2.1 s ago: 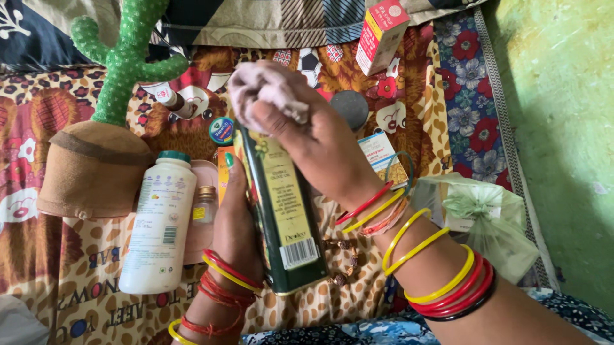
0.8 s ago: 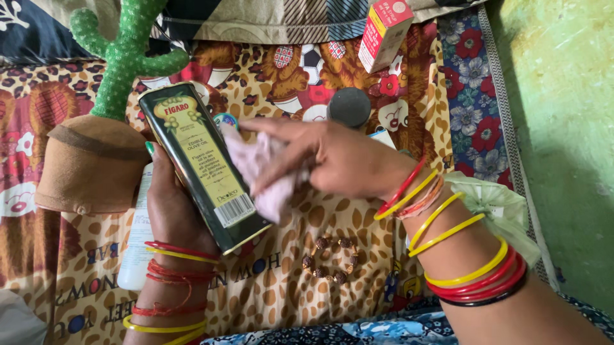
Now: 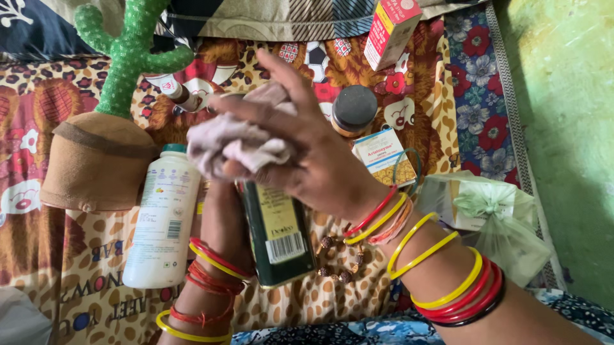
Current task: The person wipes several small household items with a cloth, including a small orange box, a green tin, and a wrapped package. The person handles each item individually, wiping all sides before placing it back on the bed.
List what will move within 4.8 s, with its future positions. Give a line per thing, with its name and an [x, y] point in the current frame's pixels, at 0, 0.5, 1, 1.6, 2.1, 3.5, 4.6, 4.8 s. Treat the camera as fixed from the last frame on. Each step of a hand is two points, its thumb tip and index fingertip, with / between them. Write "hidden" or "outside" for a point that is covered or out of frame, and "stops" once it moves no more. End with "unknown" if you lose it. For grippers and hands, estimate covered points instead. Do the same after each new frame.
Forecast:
green Figaro olive oil tin: [271, 201] [268, 208] [280, 201] [274, 195] [216, 170] [230, 177] [287, 202] [281, 202]
pink polka-dot cloth: [240, 136] [267, 91] [283, 87] [262, 94] [216, 188] [223, 166] [307, 109] [306, 112]
left hand: [220, 165]/[252, 151] [212, 153]/[281, 158] [246, 161]/[278, 166] [221, 154]/[257, 135] [181, 164]/[193, 134] [187, 152]/[220, 132] [267, 165]/[284, 161] [255, 162]/[278, 157]
right hand: [246, 181]/[231, 112] [262, 120]/[250, 81] [272, 109]/[266, 82] [255, 128]/[270, 60] [225, 230]/[186, 177] [217, 202]/[200, 130] [290, 102]/[281, 91] [292, 106]/[281, 100]

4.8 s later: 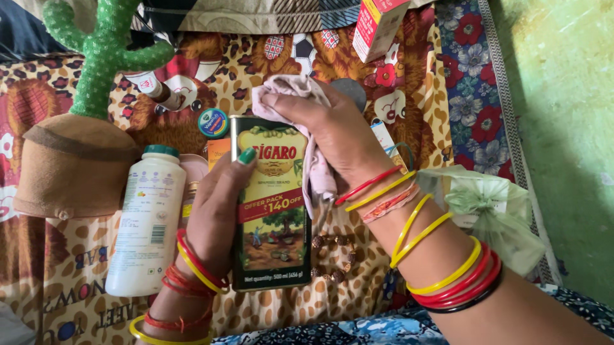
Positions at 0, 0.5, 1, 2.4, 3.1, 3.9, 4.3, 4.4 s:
green Figaro olive oil tin: [271, 201] [251, 188] [260, 181] [183, 156] [266, 198] [273, 198] [267, 189] [266, 192]
pink polka-dot cloth: [293, 107] [264, 93] [267, 95] [229, 144] [245, 111] [297, 85] [275, 83] [257, 92]
left hand: [242, 160]/[266, 155] [207, 148]/[243, 140] [224, 149]/[257, 139] [131, 138]/[177, 112] [216, 154]/[253, 146] [238, 158]/[288, 172] [251, 162]/[278, 173] [240, 153]/[271, 158]
right hand: [278, 102]/[267, 95] [250, 103]/[238, 60] [255, 108]/[245, 80] [239, 186]/[204, 129] [236, 144]/[249, 66] [276, 91]/[269, 70] [256, 95]/[247, 89] [242, 117]/[237, 98]

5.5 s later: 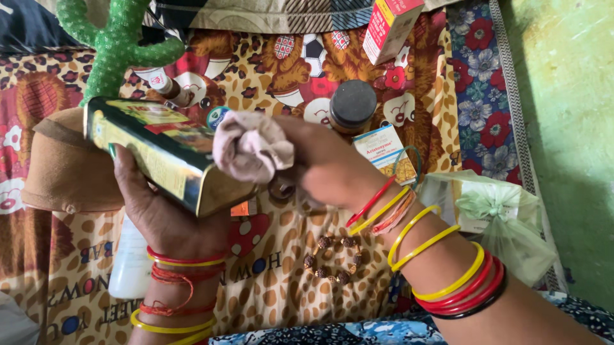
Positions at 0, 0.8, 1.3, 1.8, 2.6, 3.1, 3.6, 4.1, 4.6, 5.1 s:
green Figaro olive oil tin: [168, 153] [179, 144] [167, 143] [174, 140] [245, 172] [269, 198] [272, 188] [191, 148] [196, 136] [214, 134]
pink polka-dot cloth: [251, 146] [213, 182] [216, 180] [274, 129] [263, 138] [291, 133] [288, 119] [248, 172] [249, 164] [246, 167]
left hand: [112, 154]/[147, 117] [132, 144]/[205, 120] [124, 137]/[195, 113] [150, 136]/[179, 108] [219, 144]/[256, 144] [249, 183]/[276, 157] [248, 162]/[275, 156] [145, 136]/[181, 110] [173, 128]/[210, 106] [161, 138]/[240, 126]
right hand: [261, 168]/[238, 125] [223, 197]/[196, 120] [267, 176]/[203, 119] [303, 123]/[283, 73] [266, 129]/[271, 57] [289, 105]/[292, 52] [298, 88]/[284, 72] [244, 175]/[227, 141] [252, 161]/[249, 103] [260, 153]/[247, 107]

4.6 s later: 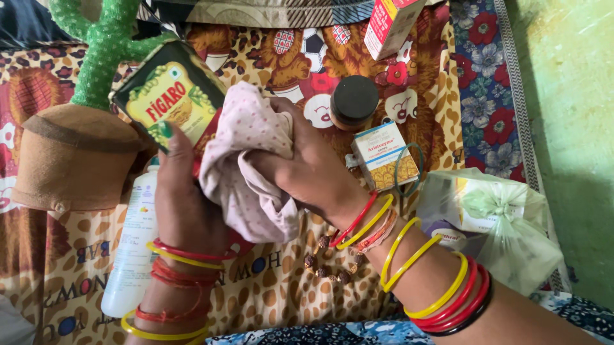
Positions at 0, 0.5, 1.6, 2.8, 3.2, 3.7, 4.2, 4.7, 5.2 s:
green Figaro olive oil tin: [194, 134] [212, 132] [279, 177] [210, 142] [233, 158] [269, 204] [287, 183] [242, 166] [209, 157]
pink polka-dot cloth: [248, 163] [244, 166] [311, 102] [265, 166] [266, 144] [285, 126] [300, 114] [272, 134] [253, 197]
left hand: [170, 126]/[208, 104] [158, 136]/[239, 124] [263, 158]/[289, 145] [160, 133]/[204, 106] [190, 135]/[234, 114] [212, 142]/[272, 126] [255, 156]/[288, 143] [199, 155]/[211, 130] [151, 133]/[205, 112]
right hand: [250, 160]/[248, 101] [258, 151]/[246, 104] [325, 98]/[303, 91] [267, 157]/[254, 101] [264, 129]/[259, 92] [289, 138]/[278, 93] [322, 89]/[292, 94] [285, 123]/[267, 108] [273, 192]/[254, 103]

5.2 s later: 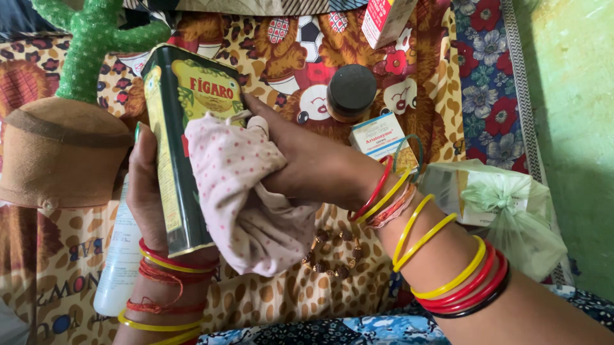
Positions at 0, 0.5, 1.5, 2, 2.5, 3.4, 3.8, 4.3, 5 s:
green Figaro olive oil tin: [197, 151] [230, 151] [258, 161] [211, 145] [195, 141] [227, 163] [248, 174] [236, 165] [195, 150]
pink polka-dot cloth: [245, 192] [258, 138] [284, 107] [252, 155] [260, 163] [254, 134] [270, 119] [262, 127] [248, 181]
left hand: [134, 127]/[191, 104] [172, 131]/[231, 109] [208, 130]/[244, 122] [183, 133]/[218, 115] [149, 128]/[187, 107] [166, 140]/[234, 117] [209, 143]/[247, 128] [168, 128]/[229, 102] [154, 129]/[191, 113]
right hand: [265, 186]/[244, 94] [264, 126]/[251, 97] [311, 82]/[289, 79] [258, 150]/[240, 110] [260, 153]/[240, 74] [262, 116]/[248, 80] [281, 113]/[273, 73] [270, 127]/[258, 81] [258, 175]/[231, 129]

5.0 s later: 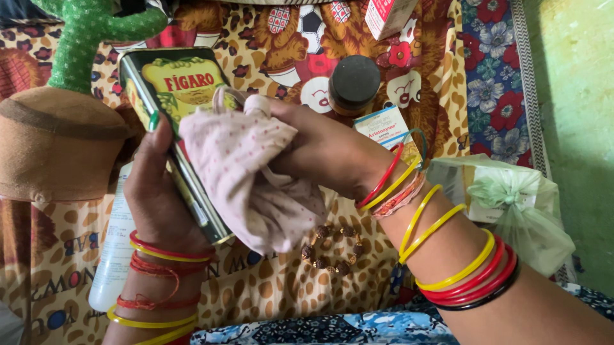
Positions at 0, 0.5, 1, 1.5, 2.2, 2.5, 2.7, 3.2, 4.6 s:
green Figaro olive oil tin: [195, 142] [207, 149] [253, 165] [217, 151] [166, 136] [205, 148] [227, 153] [258, 172] [213, 198]
pink polka-dot cloth: [249, 174] [250, 156] [265, 115] [255, 117] [250, 146] [258, 120] [270, 101] [291, 89] [193, 132]
left hand: [153, 120]/[191, 105] [165, 123]/[212, 98] [206, 144]/[241, 119] [170, 133]/[204, 107] [107, 135]/[159, 90] [146, 140]/[168, 128] [174, 162]/[189, 152] [215, 145]/[256, 131] [133, 128]/[168, 93]
right hand: [259, 168]/[232, 121] [261, 152]/[245, 72] [272, 110]/[261, 63] [266, 110]/[247, 84] [257, 129]/[233, 116] [267, 106]/[247, 98] [283, 84]/[258, 88] [301, 83]/[288, 65] [207, 187]/[198, 70]

